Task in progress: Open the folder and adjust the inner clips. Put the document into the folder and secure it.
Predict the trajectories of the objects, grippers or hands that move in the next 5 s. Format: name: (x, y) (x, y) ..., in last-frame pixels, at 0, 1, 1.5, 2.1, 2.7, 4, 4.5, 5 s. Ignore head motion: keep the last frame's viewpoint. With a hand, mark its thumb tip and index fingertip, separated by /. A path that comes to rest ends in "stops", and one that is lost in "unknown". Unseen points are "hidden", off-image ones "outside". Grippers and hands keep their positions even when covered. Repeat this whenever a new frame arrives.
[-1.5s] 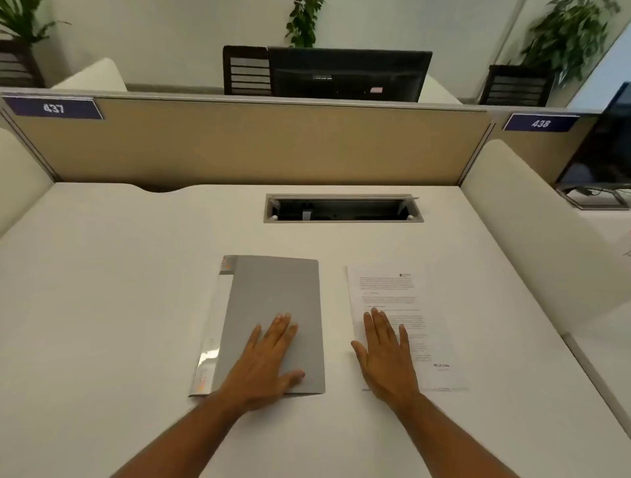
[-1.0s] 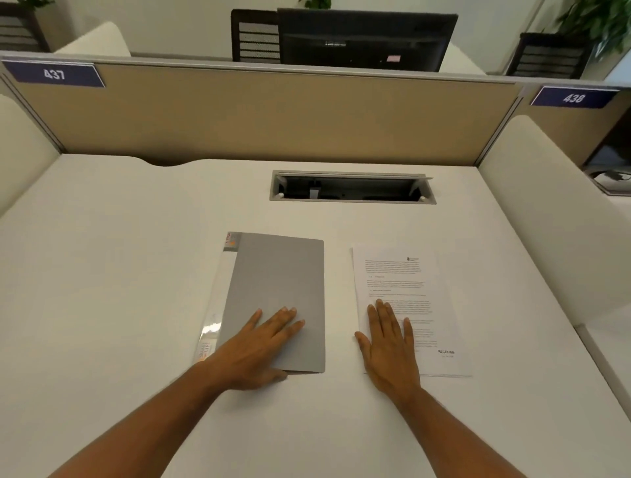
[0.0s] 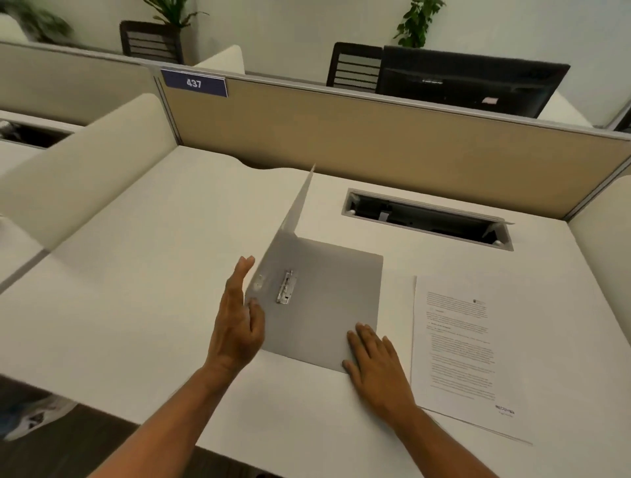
grey plastic folder: (308, 299) (268, 290) stops
left hand: (252, 298)/(245, 257) (235, 291)/(231, 271) (280, 297)/(274, 289) (282, 288)/(273, 288) (286, 250)/(290, 263) (402, 343)/(405, 325) (421, 392)/(431, 341) (422, 392)/(432, 340)
right hand: (348, 358)/(352, 329) (348, 358)/(350, 330) (349, 342)/(351, 327) (349, 342)/(352, 319) (349, 341)/(351, 319) (454, 343)/(478, 340) (481, 358)/(517, 384) (510, 347)/(513, 379)

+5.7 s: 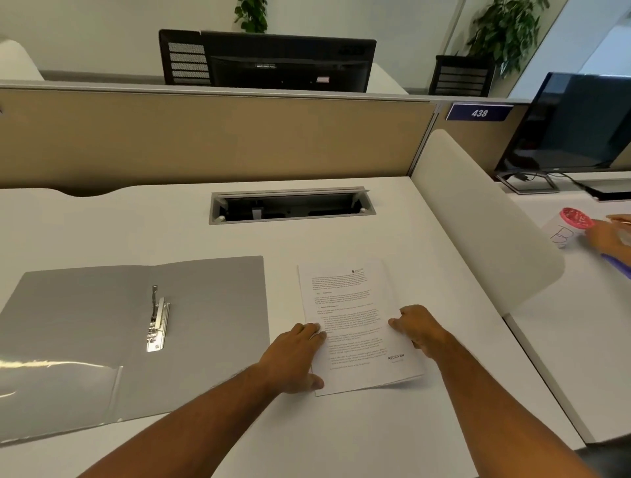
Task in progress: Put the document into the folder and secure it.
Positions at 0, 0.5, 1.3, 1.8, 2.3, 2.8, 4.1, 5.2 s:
printed white paper document: (355, 323) (329, 293) (212, 322) (203, 326) (202, 325) stops
left hand: (324, 380)/(324, 326) (266, 321)/(264, 303) (133, 348)/(130, 355) (149, 345)/(144, 341) (148, 347)/(140, 341) (137, 394)/(135, 373) (148, 410)/(147, 393) (142, 370)/(136, 359)
right hand: (386, 319)/(390, 321) (367, 299)/(362, 293) (254, 326)/(251, 319) (247, 323)/(244, 317) (237, 324)/(250, 315) (251, 352)/(260, 325) (259, 386)/(257, 369) (261, 350)/(265, 336)

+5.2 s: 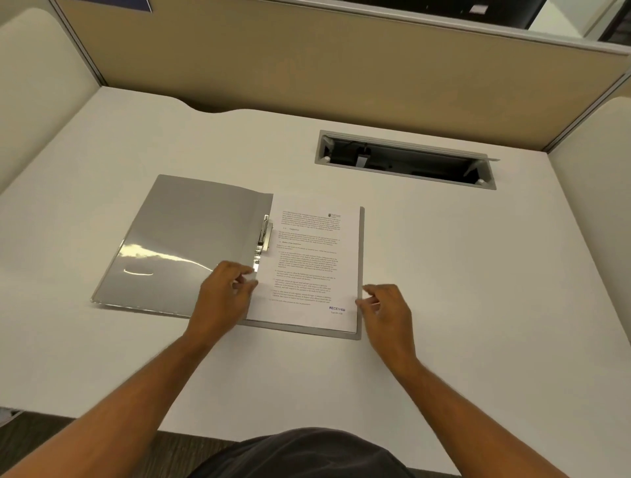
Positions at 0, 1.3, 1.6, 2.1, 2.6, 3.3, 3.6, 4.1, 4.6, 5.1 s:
left hand: (255, 285)/(251, 274) (272, 192)/(278, 195) (274, 192)/(278, 194) (276, 192)/(278, 192) (263, 204)/(264, 219) (254, 206)/(263, 219) (251, 231)/(255, 242) (251, 251)/(251, 253) (247, 260)/(245, 260) (235, 252)/(240, 251)
right hand: (360, 301)/(365, 288) (355, 207)/(357, 196) (355, 208)/(358, 197) (355, 210)/(358, 197) (371, 251)/(369, 244) (366, 268)/(366, 258) stops

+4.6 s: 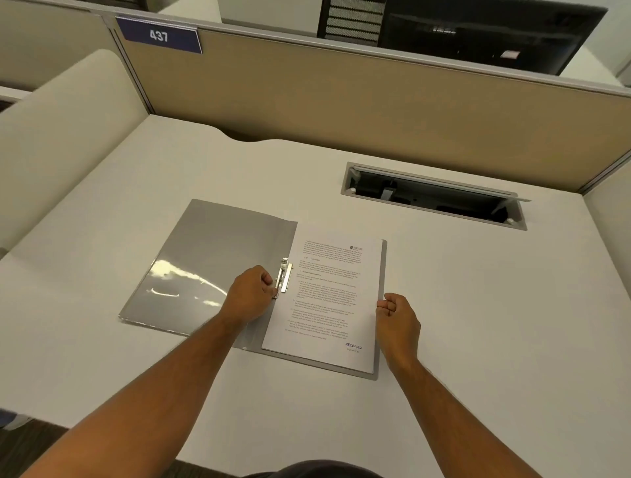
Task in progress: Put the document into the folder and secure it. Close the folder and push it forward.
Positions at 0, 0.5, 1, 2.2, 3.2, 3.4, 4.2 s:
grey plastic folder: (260, 282) (260, 282) (260, 284) (272, 290) (331, 300) (331, 288) (287, 205)
left hand: (270, 287)/(268, 288) (258, 279)/(264, 278) (172, 263)/(151, 260) (226, 205)/(245, 224) (295, 306)/(280, 304) (291, 293)/(286, 285) (246, 213)/(245, 210)
right hand: (386, 304)/(385, 297) (386, 304)/(387, 297) (383, 305)/(385, 296) (383, 305)/(378, 301) (398, 324)/(395, 335) (390, 313)/(387, 318) (334, 213)/(336, 217)

